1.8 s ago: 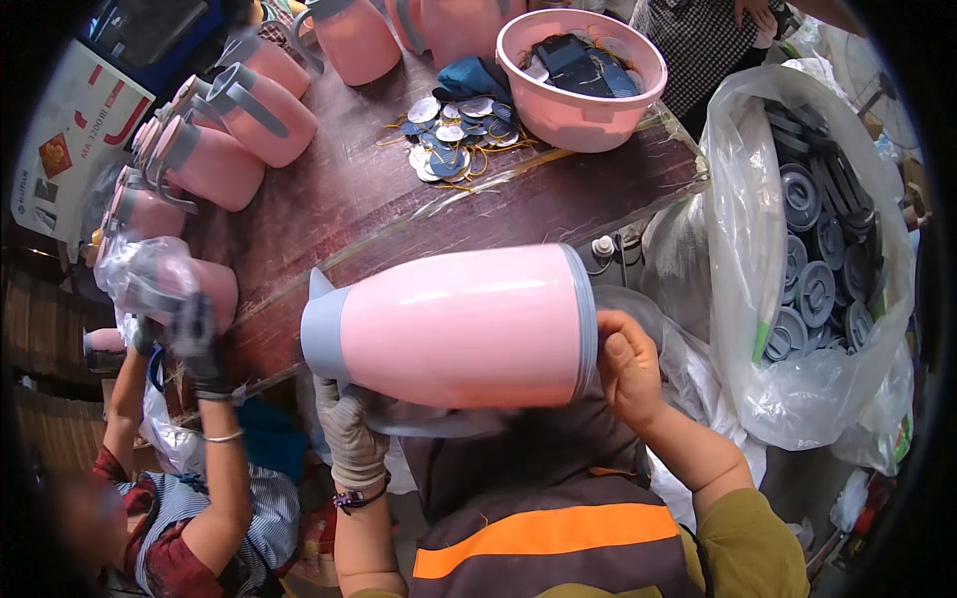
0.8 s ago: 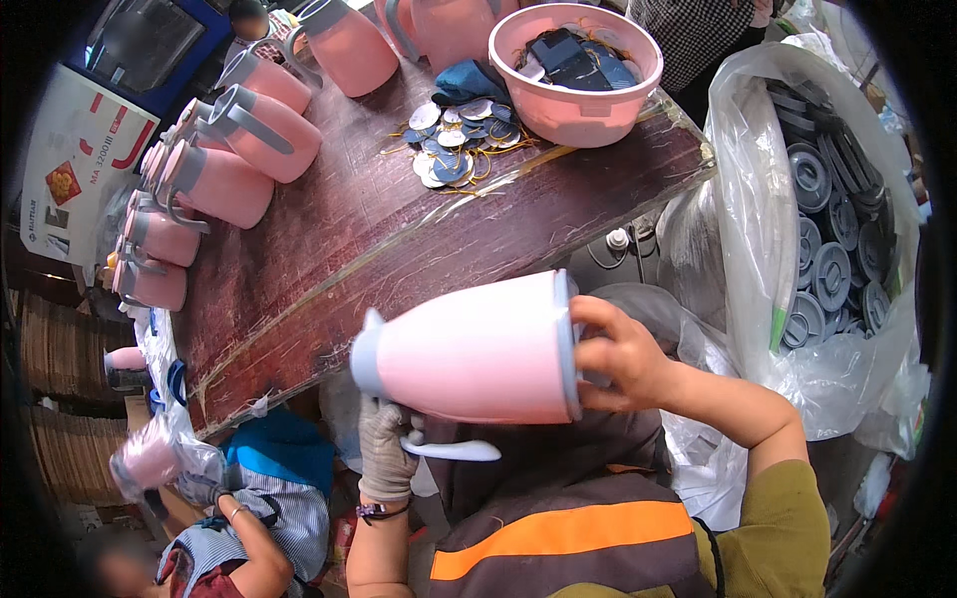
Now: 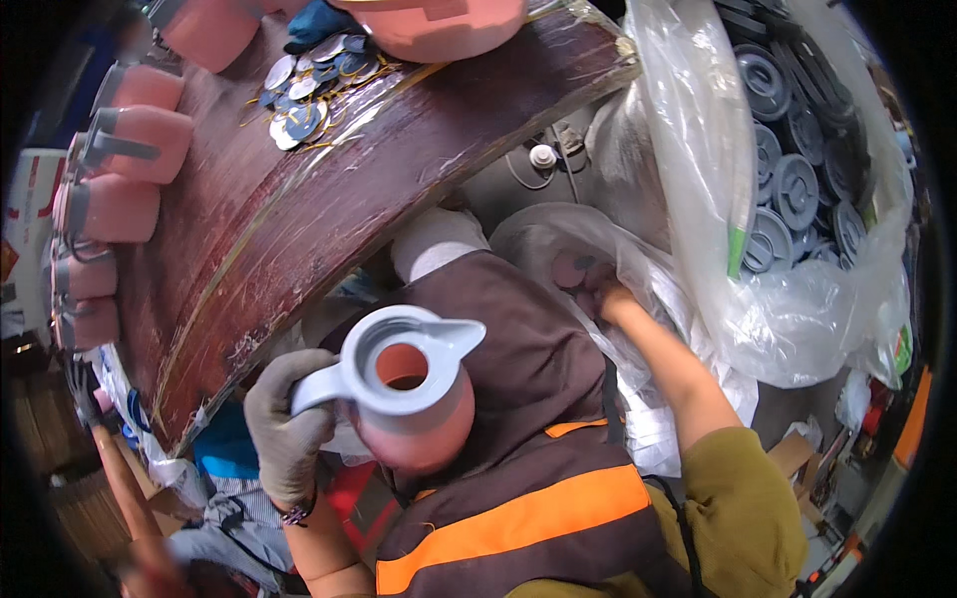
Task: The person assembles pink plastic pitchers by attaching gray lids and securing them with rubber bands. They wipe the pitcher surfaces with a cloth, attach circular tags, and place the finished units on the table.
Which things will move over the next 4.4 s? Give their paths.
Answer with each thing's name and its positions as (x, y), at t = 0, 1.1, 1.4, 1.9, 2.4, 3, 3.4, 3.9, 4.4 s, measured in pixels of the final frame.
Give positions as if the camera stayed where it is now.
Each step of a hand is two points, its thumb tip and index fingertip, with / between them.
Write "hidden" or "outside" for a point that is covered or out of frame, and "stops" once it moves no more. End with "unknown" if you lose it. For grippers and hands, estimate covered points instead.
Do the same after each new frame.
pink pitcher with gray handle: (414, 396) (409, 423) (411, 435) (372, 389) (388, 397) (375, 478) (320, 448) (333, 362) (331, 371)
pink lid with gray lever: hidden (451, 410) (411, 493) (438, 312) (423, 348) (387, 422) (353, 340) (297, 286) (272, 301)
round tag with gold string: hidden hidden hidden hidden hidden hidden hidden (373, 80) (379, 288)
left hand: (325, 411)/(325, 366) (398, 392)/(387, 359) (423, 337)/(421, 323) (415, 403)/(397, 378) (364, 358)/(342, 333) (341, 425)/(328, 408) (359, 485)/(378, 451) (371, 394)/(371, 356) (319, 372)/(342, 342)
right hand: (595, 301)/(595, 288) (449, 418)/(392, 362) (447, 520)/(387, 521) (449, 356)/(410, 270) (469, 408)/(423, 328) (415, 485)/(360, 414) (318, 334)/(316, 295) (360, 93)/(377, 44) (376, 269)/(374, 256)

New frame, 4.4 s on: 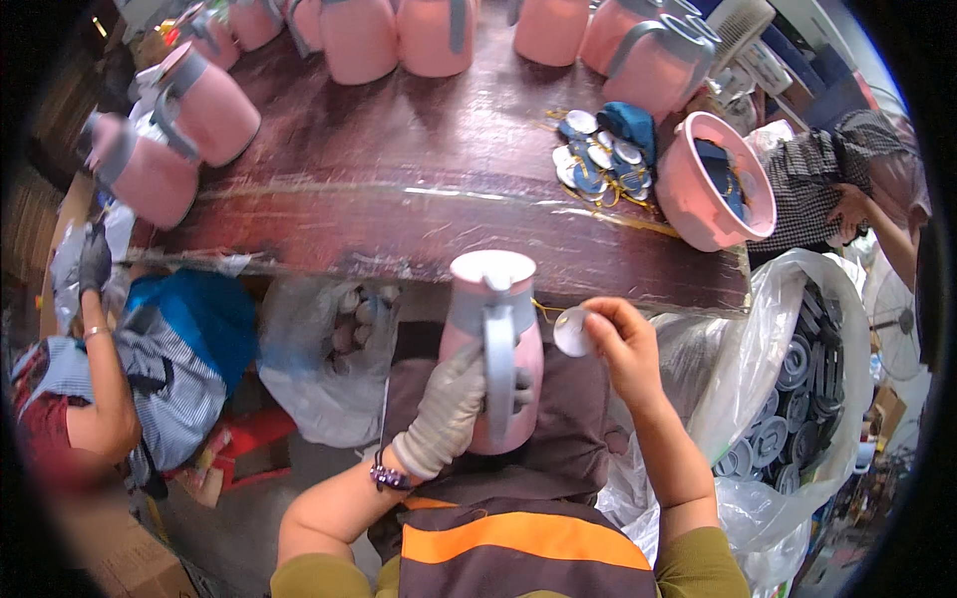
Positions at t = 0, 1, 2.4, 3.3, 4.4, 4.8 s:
pink pitcher with gray handle: (492, 359) (495, 373) (318, 169) (266, 86) stops
pink pitcher with gray handle: (437, 33) (437, 33) (437, 33) (437, 44) (393, 215) (442, 421)
blue cloth: (628, 123) (628, 123) (628, 123) (628, 123) (614, 129) (526, 446)
pink lid with gray lever: (493, 269) (493, 285) (266, 87) hidden (234, 16) hidden
round tag with gold string: (573, 332) (536, 347) (265, 196) hidden hidden hidden
left hand: (497, 353)/(512, 345) (511, 372)/(516, 307) (321, 202)/(324, 189) (438, 8)/outside (268, 171)/(298, 148) (375, 382)/(387, 357)
right hand: (590, 321)/(584, 310) (557, 347)/(551, 355) (519, 458)/(514, 445) (608, 222)/(618, 197) (662, 129)/(663, 108) (538, 445)/(533, 423)

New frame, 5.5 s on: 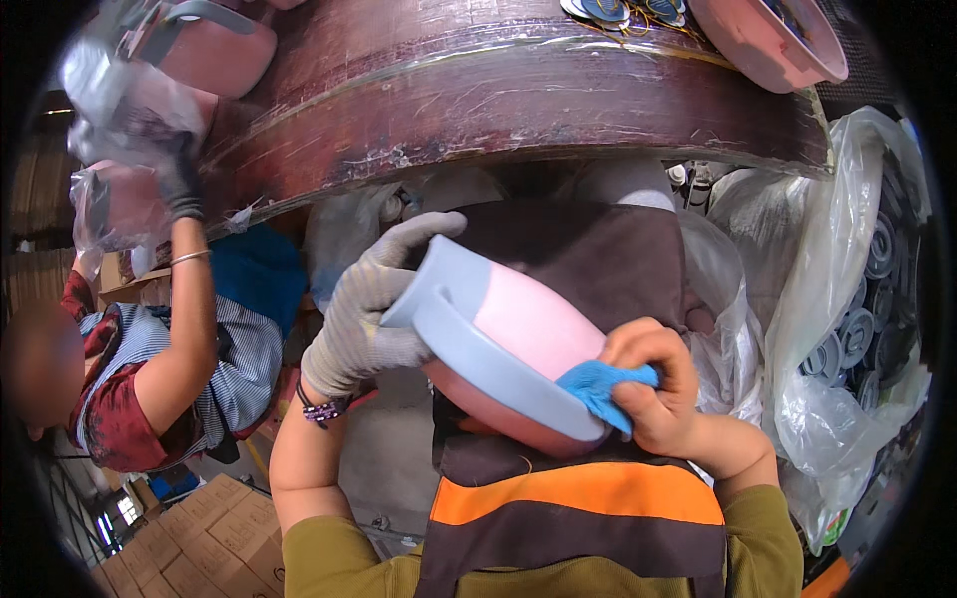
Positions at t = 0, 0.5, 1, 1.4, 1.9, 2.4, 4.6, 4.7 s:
pink pitcher with gray handle: (505, 347) (514, 352) (533, 356) (537, 354) (540, 358) (546, 346) (546, 234) (551, 238)
blue cloth: (604, 389) (589, 398) (587, 389) (600, 401) (593, 396) (759, 208) (806, 98) (806, 98)
left hand: (454, 344)/(456, 301) (436, 331)/(439, 294) (454, 337)/(455, 294) (450, 341)/(452, 297) (460, 341)/(462, 297) (416, 306)/(427, 277) (396, 231)/(435, 201) (402, 230)/(436, 202)
right hand: (603, 398)/(614, 365) (576, 433)/(577, 419) (572, 410)/(586, 383) (577, 417)/(595, 396) (567, 417)/(584, 393) (806, 186)/(791, 177) (746, 224)/(742, 203) (709, 223)/(703, 202)

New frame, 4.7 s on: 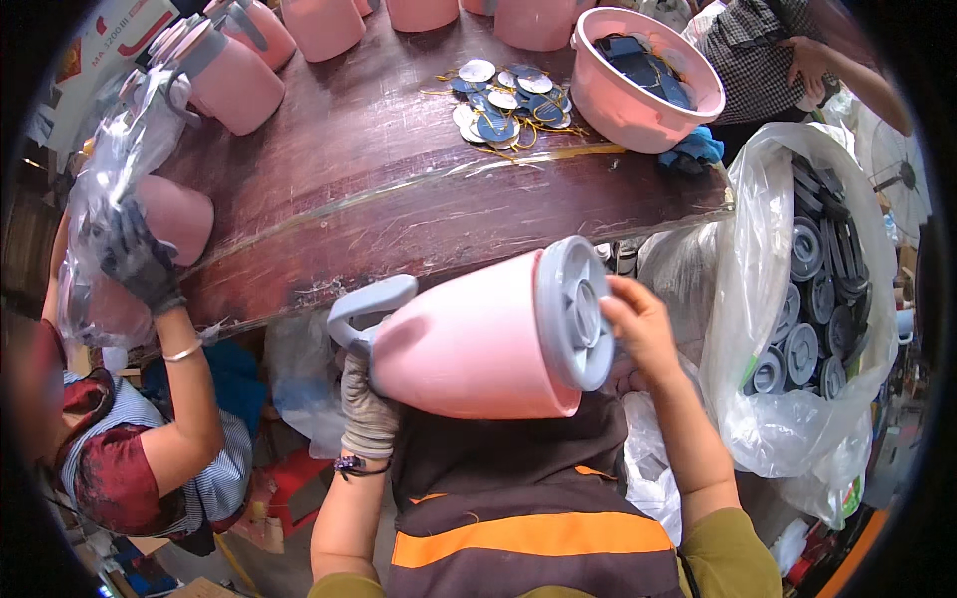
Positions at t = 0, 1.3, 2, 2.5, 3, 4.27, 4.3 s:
pink pitcher with gray handle: (467, 344) (492, 326) (459, 324) (472, 393) (508, 389) (480, 420) (473, 421)
round gray base cap: (577, 314) (618, 315) (584, 362) hidden hidden hidden hidden
left hand: (348, 348)/(374, 321) (365, 359)/(381, 323) (324, 334)/(326, 301) (390, 378)/(392, 351) (446, 374)/(457, 340) (476, 401)/(487, 366) (472, 395)/(484, 360)
right hand: (607, 300)/(602, 283) (629, 375)/(608, 340) (545, 395)/(569, 325) (619, 352)/(621, 354) (596, 412)/(598, 423) (540, 424)/(523, 369) (542, 431)/(518, 384)

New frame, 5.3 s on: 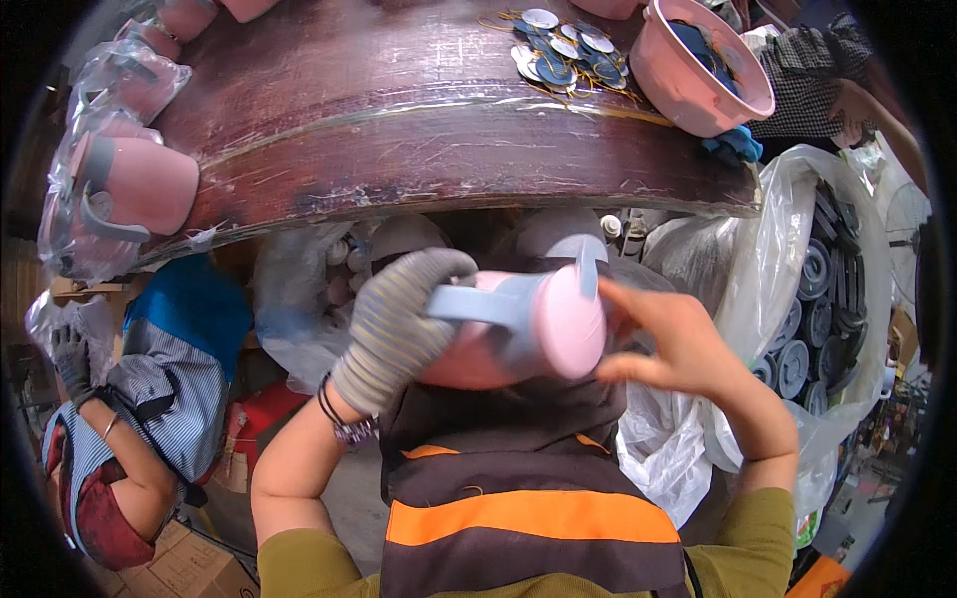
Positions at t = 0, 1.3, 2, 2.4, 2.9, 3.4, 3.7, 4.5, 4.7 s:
pink pitcher with gray handle: (490, 332) (485, 359) (498, 326) (483, 301) (483, 303) (487, 307) (488, 308) (485, 311) (482, 315)
pink lid with gray lever: (571, 321) (588, 346) (557, 246) (487, 202) stops
round tag with gold string: hidden hidden hidden (613, 75) (630, 87) (631, 93) (659, 59) (594, 183) (566, 229)
left hand: (464, 292)/(468, 266) (493, 321)/(520, 297) (573, 387)/(577, 380) (529, 310)/(543, 307) (455, 285)/(501, 298) (456, 292)/(484, 300) (454, 293)/(481, 298) (454, 294)/(473, 283) (453, 294)/(469, 276)
right hand: (599, 381)/(599, 292) (594, 426)/(551, 389) (586, 329)/(549, 212) (602, 81)/(612, 70) (642, 90)/(642, 83) (654, 98)/(659, 88) (677, 68)/(679, 65) (606, 194)/(603, 196) (582, 240)/(575, 229)

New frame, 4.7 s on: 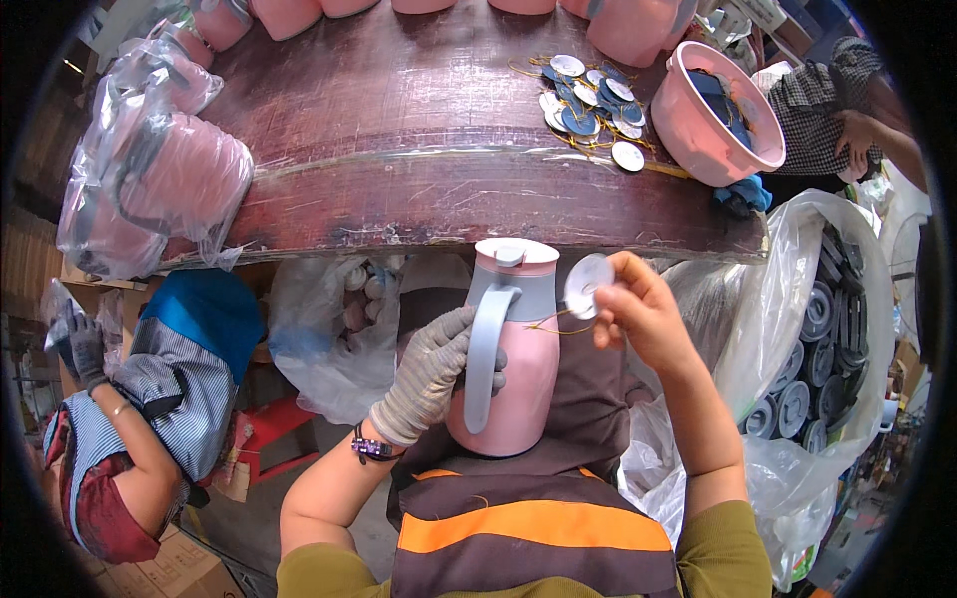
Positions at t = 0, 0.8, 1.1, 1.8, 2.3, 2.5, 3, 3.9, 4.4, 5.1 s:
pink pitcher with gray handle: (504, 356) (512, 356) (512, 356) (515, 363) (304, 109) (261, 92) (234, 68) stops
pink pitcher with gray handle: (631, 30) (631, 30) (631, 30) (631, 30) (631, 30) (631, 30) (622, 17) (497, 375) (490, 380) (538, 344)
pink lid with gray lever: (517, 253) (536, 255) (536, 255) (544, 280) (229, 6) (204, 27) outside stops
round tag with gold string: (588, 286) (474, 320) (516, 338) (624, 246) (298, 111) (269, 91) (220, 61) hidden hidden hidden
left hand: (478, 334)/(492, 318) (461, 317)/(466, 315) (498, 359)/(511, 337) (513, 430)/(518, 410) (312, 161)/(314, 138) (283, 134)/(285, 124) (336, 188)/(334, 180) (492, 295)/(466, 285) (473, 307)/(464, 290) (452, 291)/(479, 287)
right hand: (599, 291)/(593, 280) (592, 342)/(568, 324) (515, 367)/(516, 301) (638, 237)/(623, 222) (639, 212)/(619, 196) (637, 104)/(625, 88) outside (801, 355)/(808, 351) (751, 398)/(765, 399) (787, 381)/(790, 366)

